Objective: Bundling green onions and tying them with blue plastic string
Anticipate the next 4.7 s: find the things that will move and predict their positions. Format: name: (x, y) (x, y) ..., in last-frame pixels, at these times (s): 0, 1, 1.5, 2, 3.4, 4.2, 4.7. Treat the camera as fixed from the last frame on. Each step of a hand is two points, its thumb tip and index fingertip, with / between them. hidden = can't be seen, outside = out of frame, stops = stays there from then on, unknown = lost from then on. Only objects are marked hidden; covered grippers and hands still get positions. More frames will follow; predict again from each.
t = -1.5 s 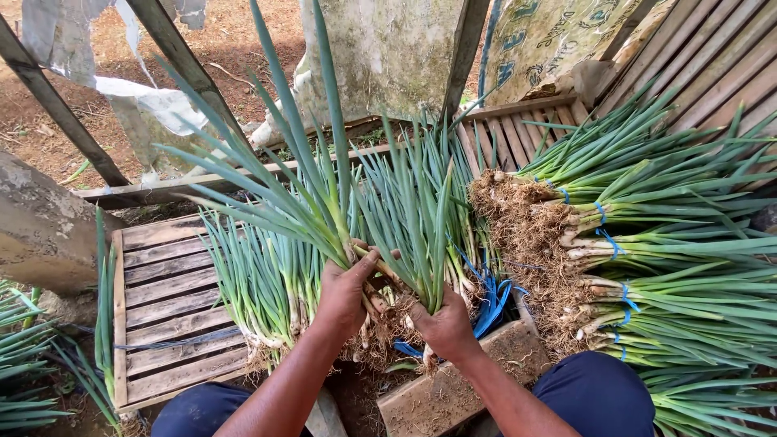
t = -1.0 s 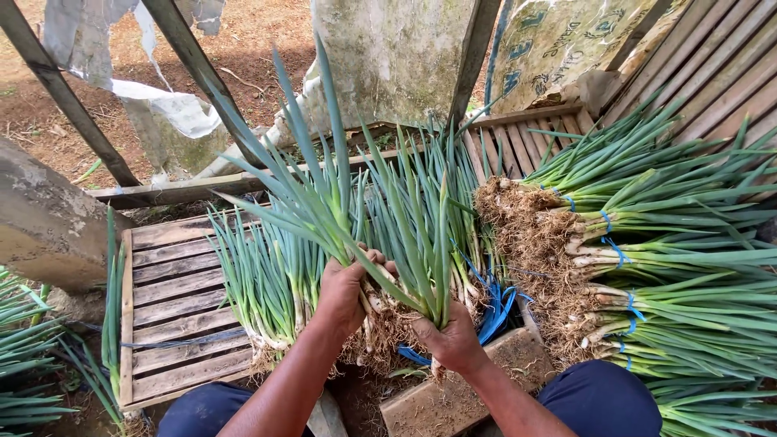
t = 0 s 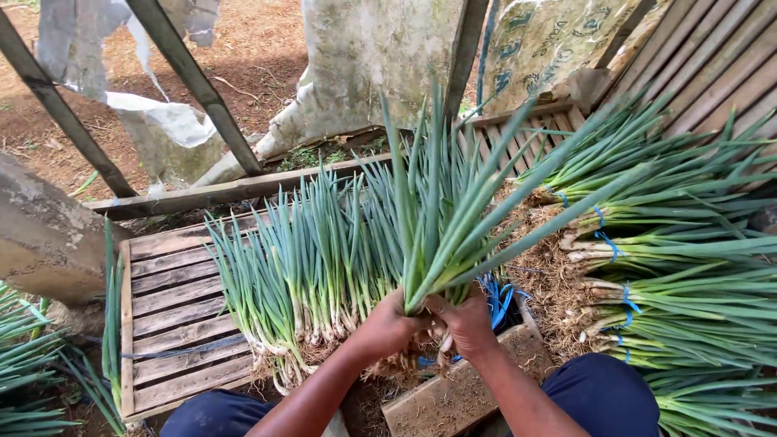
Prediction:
untied bunch of green onions: (435, 249) (464, 256) (430, 247) (371, 235) (402, 242) (399, 248) (365, 233)
left hand: (428, 321)/(432, 310) (399, 274)/(413, 283) (432, 316)/(432, 293) (390, 279)/(391, 271) (407, 288)/(409, 279) (416, 299)/(414, 291) (389, 275)/(386, 263)
right hand: (425, 300)/(431, 293) (443, 281)/(453, 267) (423, 291)/(433, 261) (498, 256)/(476, 254) (428, 277)/(422, 280) (447, 295)/(417, 259) (400, 312)/(399, 275)

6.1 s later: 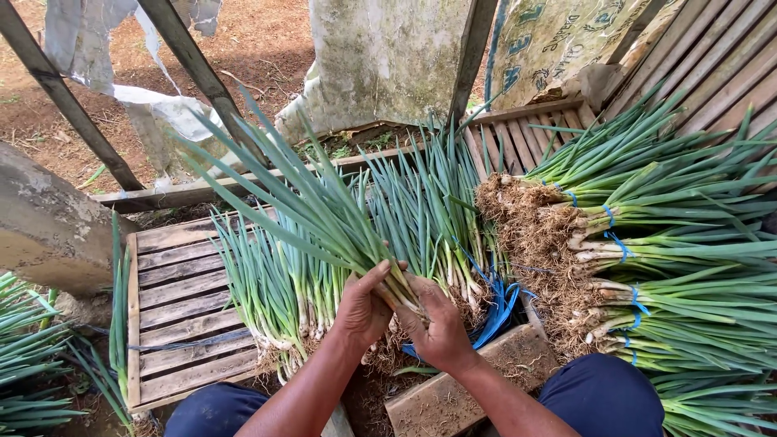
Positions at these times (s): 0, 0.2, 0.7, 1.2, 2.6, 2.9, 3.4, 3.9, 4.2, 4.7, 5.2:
untied bunch of green onions: (346, 237) (346, 236) (339, 236) (312, 246) (304, 242) (303, 231) (256, 230) (290, 227) (258, 243) (282, 225) (297, 239)
left hand: (387, 266)/(388, 245) (399, 265)/(393, 256) (398, 262)/(390, 260) (375, 251)/(367, 249) (362, 247)/(356, 246) (352, 237)/(351, 243) (304, 219)/(306, 228) (339, 229)/(337, 238) (320, 232)/(319, 231) (340, 233)/(346, 229) (357, 245)/(354, 246)
right hand: (400, 308)/(401, 271) (394, 319)/(398, 276) (386, 321)/(396, 276) (511, 289)/(461, 256) (405, 318)/(411, 268) (403, 326)/(409, 337) (391, 379)/(407, 338) (411, 347)/(408, 363) (388, 359)/(408, 337) (386, 390)/(384, 404) (415, 315)/(413, 318)

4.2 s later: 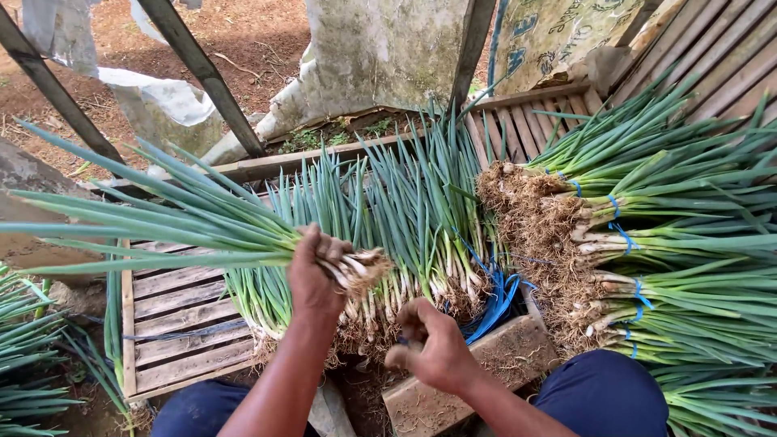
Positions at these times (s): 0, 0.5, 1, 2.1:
untied bunch of green onions: (249, 237) (274, 218) (289, 233) (347, 232)
left hand: (313, 225)/(312, 224) (334, 226)/(341, 222) (352, 239)/(348, 240) (405, 266)/(403, 274)
right hand: (382, 357)/(403, 334) (378, 390)/(377, 403) (411, 311)/(409, 313) (392, 314)/(386, 288)

